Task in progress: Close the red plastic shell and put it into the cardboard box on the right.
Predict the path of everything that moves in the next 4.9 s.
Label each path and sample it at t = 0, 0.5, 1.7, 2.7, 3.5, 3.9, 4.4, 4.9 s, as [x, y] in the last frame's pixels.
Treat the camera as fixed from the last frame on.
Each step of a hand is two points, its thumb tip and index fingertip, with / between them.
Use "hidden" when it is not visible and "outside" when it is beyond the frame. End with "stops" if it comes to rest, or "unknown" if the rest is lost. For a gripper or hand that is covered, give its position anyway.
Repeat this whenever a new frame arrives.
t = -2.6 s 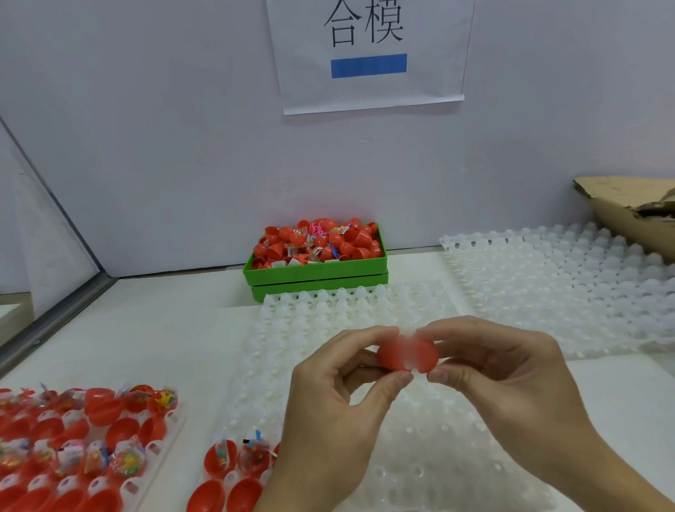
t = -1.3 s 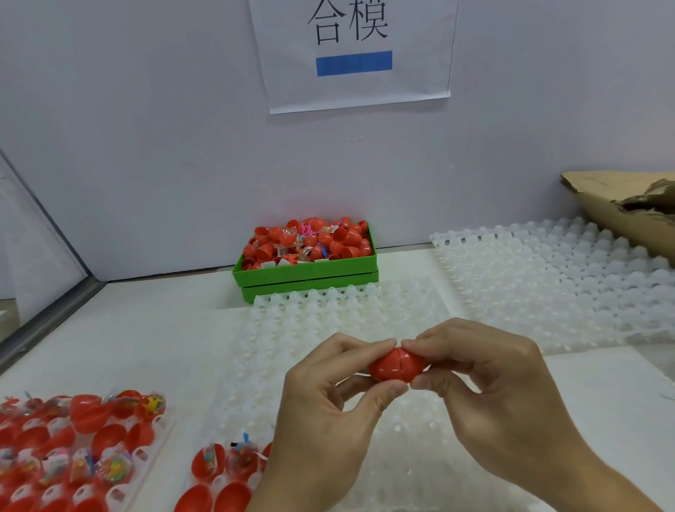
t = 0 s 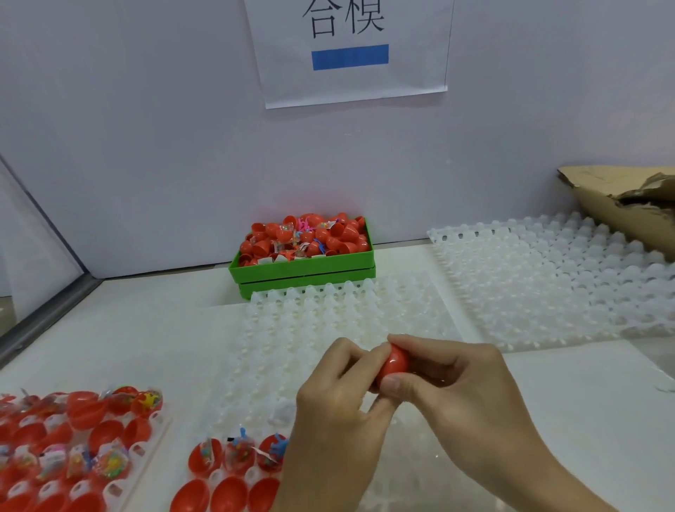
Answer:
red plastic egg shell: [392, 364] [388, 360] [391, 366] [389, 340] [412, 344] [410, 348] stops
left hand: [405, 382]/[396, 338] [417, 375]/[405, 328] [389, 355]/[408, 342] [394, 351]/[396, 325] [405, 357]/[399, 325] [402, 368]/[399, 339] [398, 359]/[402, 339] [400, 358]/[404, 342]
right hand: [379, 386]/[374, 342] [390, 381]/[375, 344] [401, 360]/[370, 343] [422, 321]/[392, 361] [417, 371]/[409, 325] [415, 375]/[415, 339] [413, 372]/[418, 345] [414, 368]/[418, 346]

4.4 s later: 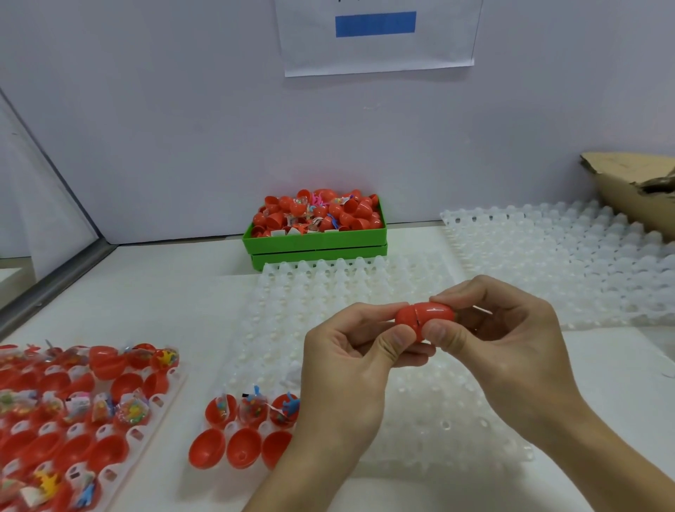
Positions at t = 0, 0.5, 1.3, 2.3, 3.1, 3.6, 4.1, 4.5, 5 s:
red plastic egg shell: [424, 318] [424, 318] [412, 319] [395, 320] [403, 324] [395, 331] [394, 327] [399, 335] [403, 333]
small blue toy figure: hidden hidden [421, 323] hidden hidden [414, 332] [431, 311] [409, 331] [407, 322]
small printed paper slip: hidden hidden [428, 308] [413, 313] [418, 312] [418, 372] stops
left hand: [413, 326]/[417, 308] [415, 325]/[418, 311] [384, 309]/[416, 328] [403, 321]/[405, 313] [397, 325]/[401, 295] [404, 334]/[402, 310] [392, 336]/[393, 310] [413, 346]/[413, 318] [408, 340]/[417, 314]
right hand: [428, 337]/[432, 314] [431, 333]/[434, 314] [443, 297]/[412, 304] [428, 298]/[395, 314] [432, 297]/[405, 313] [416, 334]/[413, 329] [444, 308]/[436, 285] [422, 325]/[417, 312] [421, 316]/[421, 305]

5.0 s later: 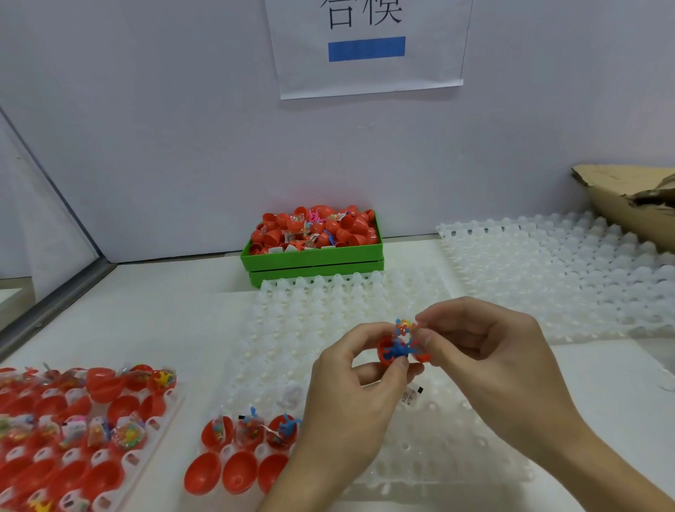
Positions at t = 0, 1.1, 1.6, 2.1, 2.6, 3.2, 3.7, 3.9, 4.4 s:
red plastic egg shell: [399, 352] [408, 353] [362, 308] [365, 314] [390, 343] [410, 339] [408, 353] [409, 359] [420, 354]
small blue toy figure: [402, 340] [404, 350] [349, 309] [354, 314] hidden hidden [410, 351] [413, 351] [422, 349]
small printed paper slip: [411, 395] [411, 395] [411, 395] [410, 358] [408, 354] [402, 358] [397, 351] hidden hidden
left hand: [403, 358]/[412, 332] [415, 365]/[427, 340] [353, 321]/[350, 302] [339, 312]/[355, 299] [402, 342]/[402, 337] [400, 347]/[406, 341] [407, 352]/[404, 346] [409, 356]/[406, 355] [407, 356]/[417, 346]
right hand: [415, 335]/[414, 324] [404, 359]/[409, 362] [417, 364]/[413, 368] [408, 355]/[416, 369] [406, 351]/[406, 352] [407, 363]/[402, 361] [405, 364]/[396, 355] [406, 365]/[394, 361] [410, 362]/[423, 356]

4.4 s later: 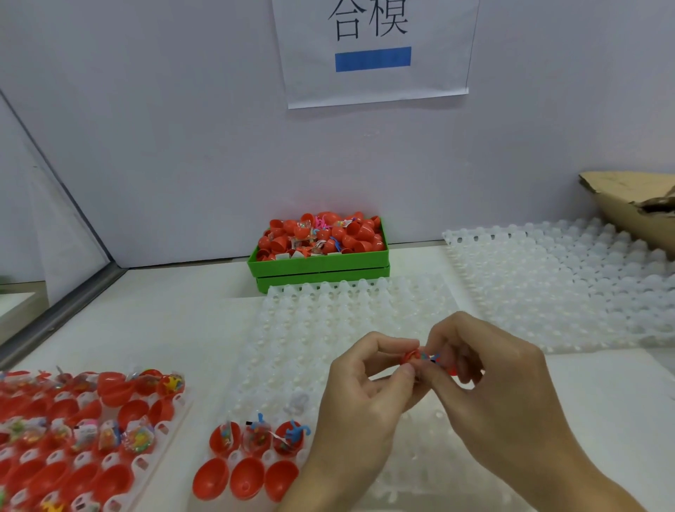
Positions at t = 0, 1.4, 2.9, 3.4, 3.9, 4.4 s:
red plastic egg shell: [426, 362] [408, 347] [414, 349] [412, 344] [409, 347] [410, 351]
small blue toy figure: [428, 358] [402, 347] hidden hidden hidden hidden
left hand: [413, 365]/[423, 354] [382, 345]/[378, 340] [404, 357]/[420, 343] [418, 360]/[408, 315] [408, 354]/[411, 335] [398, 354]/[417, 343]
right hand: [416, 370]/[429, 365] [412, 367]/[406, 333] [411, 382]/[408, 334] [420, 359]/[414, 314] [421, 358]/[413, 326] [415, 364]/[408, 332]

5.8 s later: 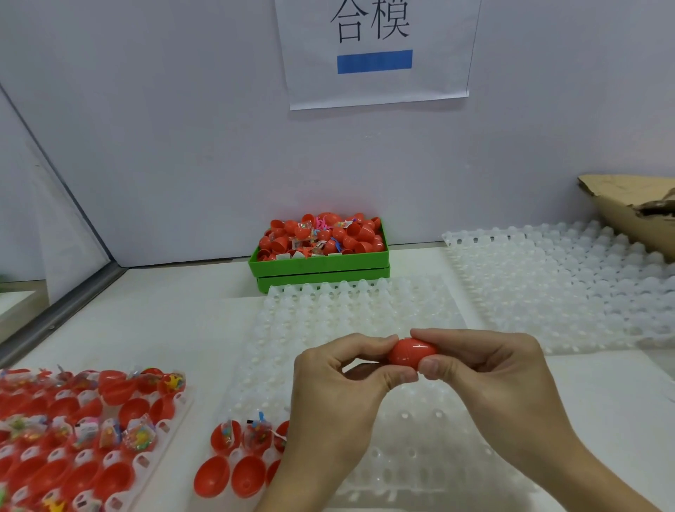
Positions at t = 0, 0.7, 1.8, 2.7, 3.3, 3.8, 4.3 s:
red plastic egg shell: [411, 354] [414, 352] [407, 338] [392, 340] [510, 281] [602, 236] outside
left hand: [425, 377]/[412, 337] [436, 377]/[410, 323] [372, 322]/[402, 326] [413, 354]/[402, 315] [446, 382]/[423, 372] unknown
right hand: [415, 365]/[413, 335] [410, 368]/[400, 333] [410, 357]/[398, 332] [414, 350]/[400, 341] [531, 274]/[515, 279] unknown

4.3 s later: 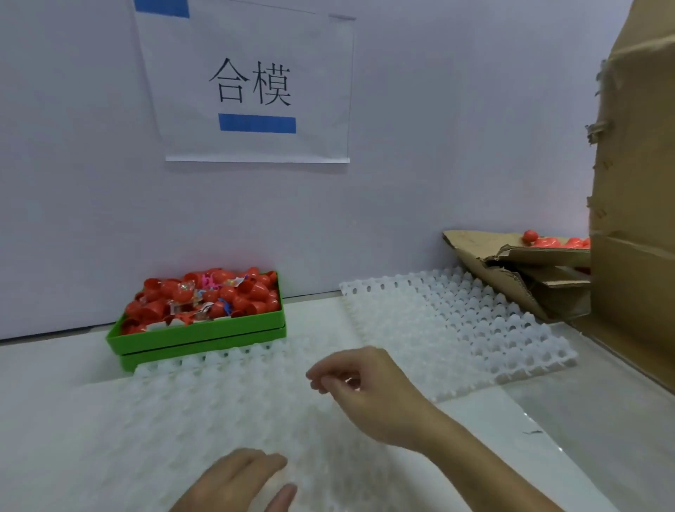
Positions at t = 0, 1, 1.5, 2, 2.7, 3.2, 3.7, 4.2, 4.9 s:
red plastic egg shell with blue toy: outside outside outside outside [287, 461] [296, 451] [292, 455] [282, 467] [268, 488]
small white paper slip: hidden hidden hidden hidden [234, 491] [215, 473] [207, 462] [237, 460] [256, 473]

